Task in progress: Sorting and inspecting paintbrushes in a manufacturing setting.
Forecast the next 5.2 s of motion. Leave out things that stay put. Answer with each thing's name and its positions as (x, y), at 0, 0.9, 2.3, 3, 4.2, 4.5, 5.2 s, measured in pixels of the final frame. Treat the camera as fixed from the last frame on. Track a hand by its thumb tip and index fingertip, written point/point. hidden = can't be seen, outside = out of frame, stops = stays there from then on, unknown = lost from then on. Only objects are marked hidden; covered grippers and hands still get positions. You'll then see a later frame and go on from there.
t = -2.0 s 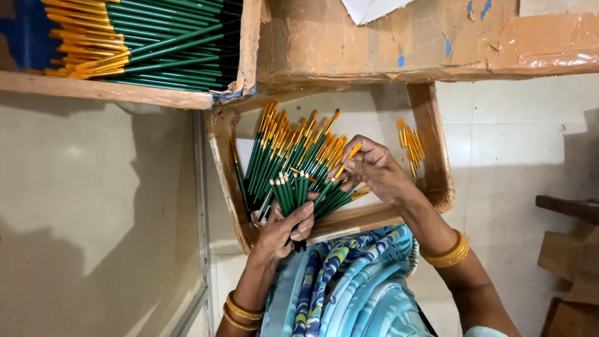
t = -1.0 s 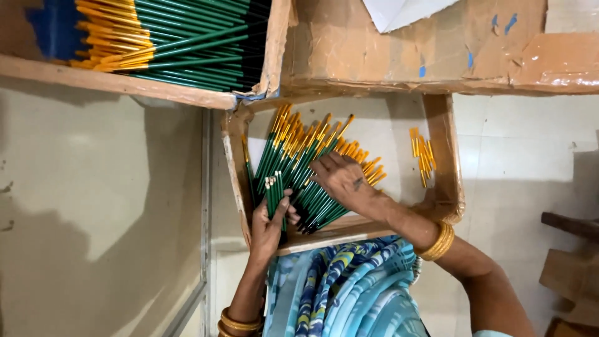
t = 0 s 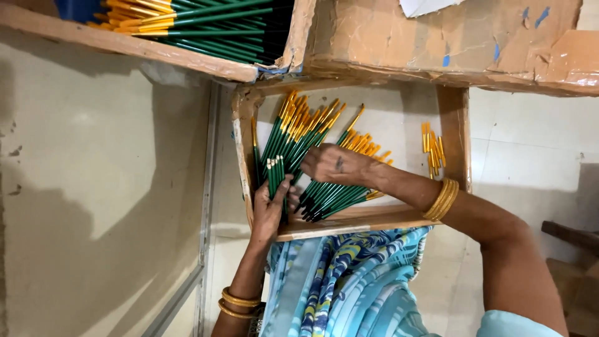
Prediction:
bunch of bare green brush handles: (277, 182) (331, 185) (311, 176) (337, 176) (335, 178) (336, 194) (317, 176)
left hand: (287, 181)/(292, 177) (352, 193)/(353, 187) (324, 182)/(326, 174) (358, 188)/(361, 181) (353, 187)/(355, 179) (334, 198)/(340, 183) (336, 185)/(338, 173)
right hand: (322, 166)/(325, 164) (383, 162)/(382, 163) (410, 130)/(411, 134) (391, 158)/(389, 159) (389, 153)/(387, 155) (372, 159)/(370, 163) (415, 145)/(415, 136)

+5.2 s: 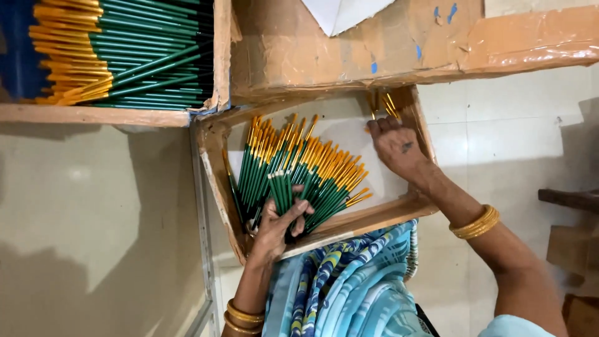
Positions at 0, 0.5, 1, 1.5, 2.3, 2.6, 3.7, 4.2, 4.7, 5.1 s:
bunch of bare green brush handles: (282, 197) (301, 195) (293, 205) (301, 194) (296, 201) (288, 199) (289, 198) (304, 191) (309, 200) (294, 192)
left hand: (301, 203)/(303, 189) (318, 200)/(323, 191) (302, 208)/(305, 197) (316, 200)/(320, 185) (300, 202)/(303, 188) (297, 205)/(302, 197) (297, 204)/(303, 198) (315, 198)/(323, 186) (319, 199)/(320, 186) (301, 204)/(304, 193)
right hand: (376, 143)/(373, 134) (354, 155)/(350, 158) (355, 138)/(360, 124) (347, 152)/(348, 151) (358, 124)/(369, 135) (363, 123)/(366, 126) (388, 129)/(387, 114) (355, 153)/(353, 152) (339, 167)/(338, 170) (384, 119)/(386, 114)

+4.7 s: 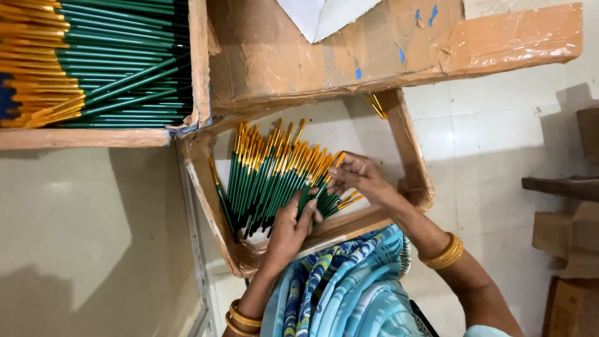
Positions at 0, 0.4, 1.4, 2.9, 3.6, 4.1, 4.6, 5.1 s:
bunch of bare green brush handles: (304, 204) (289, 196) (303, 194) (310, 200) hidden hidden hidden hidden
single green brush handle: hidden hidden hidden (313, 199) (358, 167) (372, 128) (407, 145) (358, 206)
left hand: (314, 202)/(315, 189) (297, 208)/(299, 196) (316, 200)/(324, 189) (323, 208)/(328, 198) (336, 166)/(341, 163) (342, 141)/(342, 141) (361, 153)/(364, 152) (339, 193)/(341, 191)
right hand: (334, 168)/(333, 171) (379, 114)/(381, 108) (353, 156)/(349, 159) (348, 171)/(347, 174) (396, 183)/(408, 182) unknown

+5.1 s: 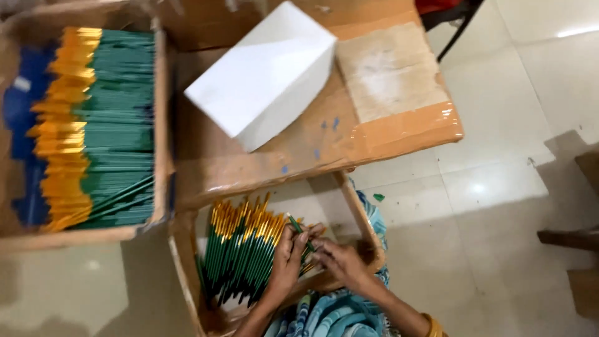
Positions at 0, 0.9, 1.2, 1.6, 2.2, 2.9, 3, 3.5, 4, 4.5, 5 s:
shallow taped cardboard tray: (279, 248) (279, 248) (279, 248) (279, 248) (279, 248) (279, 248) (279, 248) (279, 248) (279, 248) (279, 248) (264, 234)
bunch of green paintbrushes with gold tips: (248, 248) (245, 240) (240, 233) (241, 222) (259, 223) (262, 244) (262, 244) (249, 216) outside (14, 138) (37, 150)
single green brush handle: (302, 235) (308, 115) stops
left hand: (303, 233)/(307, 233) (232, 233)/(194, 220) (269, 258)/(219, 213) (263, 242)/(225, 197) (265, 241)/(247, 218) (273, 262)/(242, 229) (276, 253)/(249, 224) (243, 254)/(209, 207) outside outside outside
right hand: (320, 254)/(314, 241) (296, 268)/(276, 243) (282, 251)/(265, 225) (272, 243)/(275, 221) (251, 240)/(257, 227) (259, 272)/(260, 222) (261, 280)/(258, 223) (267, 242)/(262, 209) (65, 138)/(6, 81) (80, 161)/(12, 94) (263, 188)/(266, 158)

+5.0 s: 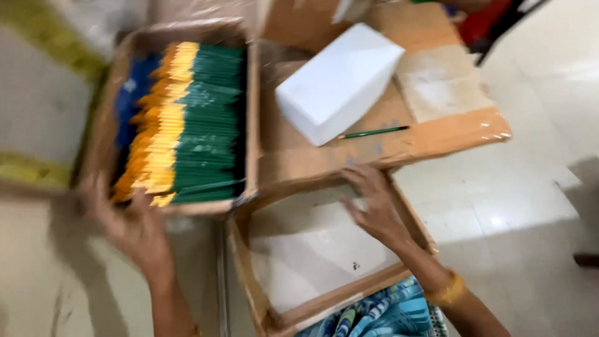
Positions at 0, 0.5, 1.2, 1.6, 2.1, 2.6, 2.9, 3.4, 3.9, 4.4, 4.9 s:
shallow taped cardboard tray: (328, 248) (393, 232) (562, 206) (504, 139) (468, 124) (474, 127) (475, 126) (470, 130) (470, 127) stops
left hand: (138, 188)/(103, 175) (343, 192)/(349, 184) (414, 178)/(418, 146) (415, 166)/(419, 135) (419, 163)/(419, 126) stops
right hand: (339, 197)/(345, 170) (474, 275)/(477, 277) (583, 270)/(576, 266) (494, 189)/(495, 185) (458, 171)/(453, 171) (462, 172)/(466, 173) stops

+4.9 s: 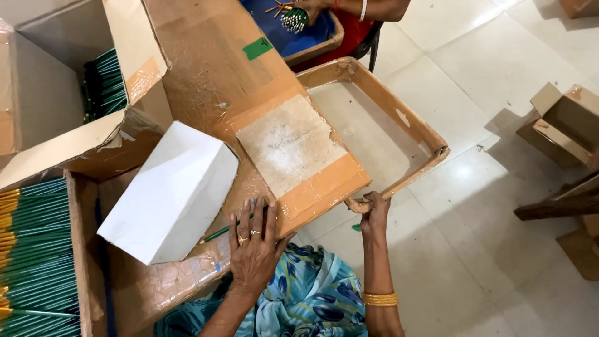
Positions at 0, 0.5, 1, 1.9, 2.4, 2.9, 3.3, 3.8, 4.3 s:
shallow taped cardboard tray: (369, 133) (376, 133) (432, 181) (288, 314) outside (252, 336) outside stops
single green brush handle: (223, 231) (223, 231) (223, 231) (223, 231) (206, 222) (235, 297) outside outside outside
large heap of gold brush heads: hidden (355, 104) (394, 134) (220, 334) outside (268, 302) (270, 295) (270, 295) (273, 279)
left hand: (292, 233)/(271, 203) (290, 234)/(271, 204) (298, 243)/(285, 218) outside/(176, 336) outside outside outside outside outside
right hand: (371, 194)/(376, 187) (375, 199)/(382, 186) (441, 257)/(446, 257) (374, 297)/(368, 282) (208, 249)/(181, 239) (213, 327)/(202, 320) outside (201, 328)/(184, 323) (266, 285)/(250, 272)

